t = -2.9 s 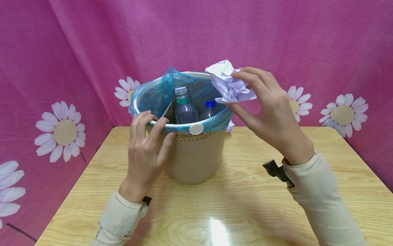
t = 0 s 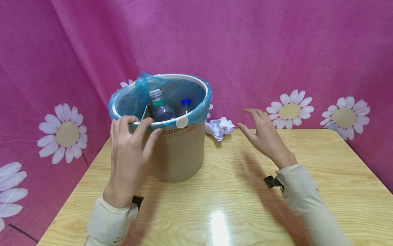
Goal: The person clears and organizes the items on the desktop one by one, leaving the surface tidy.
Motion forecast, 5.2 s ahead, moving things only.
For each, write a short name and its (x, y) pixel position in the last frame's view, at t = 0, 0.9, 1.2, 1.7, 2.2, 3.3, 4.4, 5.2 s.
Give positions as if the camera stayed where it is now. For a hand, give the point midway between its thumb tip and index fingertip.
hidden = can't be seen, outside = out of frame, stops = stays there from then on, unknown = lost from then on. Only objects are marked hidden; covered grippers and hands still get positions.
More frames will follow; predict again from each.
beige trash bin with blue liner: (168, 128) (157, 126) (157, 125) (157, 125) (157, 125) (157, 125) (161, 127) (184, 132)
crumpled white paper ball: (219, 128) (217, 128) (217, 128) (216, 129) (219, 128) (219, 130) (238, 108) (260, 85)
left hand: (162, 125) (152, 123) (152, 123) (152, 123) (152, 123) (152, 123) (154, 125) (170, 133)
right hand: (241, 118) (222, 129) (222, 130) (224, 129) (229, 124) (227, 129) (247, 110) (274, 91)

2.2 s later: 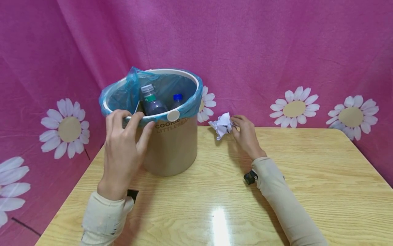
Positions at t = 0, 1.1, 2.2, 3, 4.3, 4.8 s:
beige trash bin with blue liner: (159, 122) (159, 122) (163, 124) (187, 129) (199, 135) (199, 135)
crumpled white paper ball: (222, 126) (222, 128) (242, 105) (267, 82) hidden hidden
left hand: (153, 120) (154, 120) (156, 122) (172, 130) (182, 136) (182, 136)
right hand: (233, 122) (230, 127) (251, 108) (279, 89) (259, 90) (245, 99)

